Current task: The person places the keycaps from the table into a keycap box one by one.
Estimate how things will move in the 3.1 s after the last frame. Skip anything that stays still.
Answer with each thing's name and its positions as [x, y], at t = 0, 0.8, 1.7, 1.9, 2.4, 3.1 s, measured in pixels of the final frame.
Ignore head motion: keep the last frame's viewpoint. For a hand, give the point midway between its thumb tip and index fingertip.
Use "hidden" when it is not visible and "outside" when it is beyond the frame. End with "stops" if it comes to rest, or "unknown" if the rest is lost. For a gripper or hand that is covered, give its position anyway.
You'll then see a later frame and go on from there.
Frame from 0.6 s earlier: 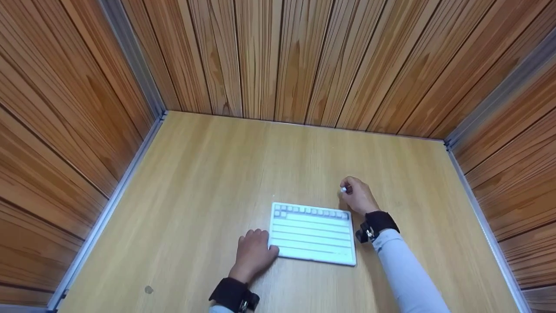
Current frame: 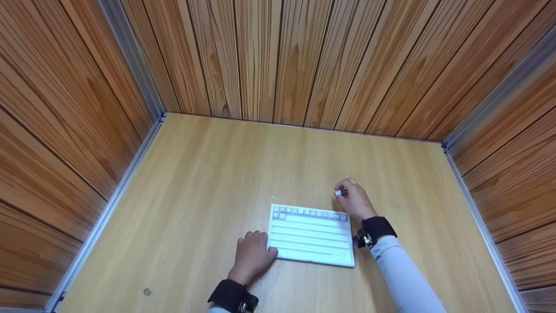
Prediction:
small white keycap: [338, 193] [293, 212] [288, 216] stops
right hand: [339, 194] [298, 212] [293, 216] stops

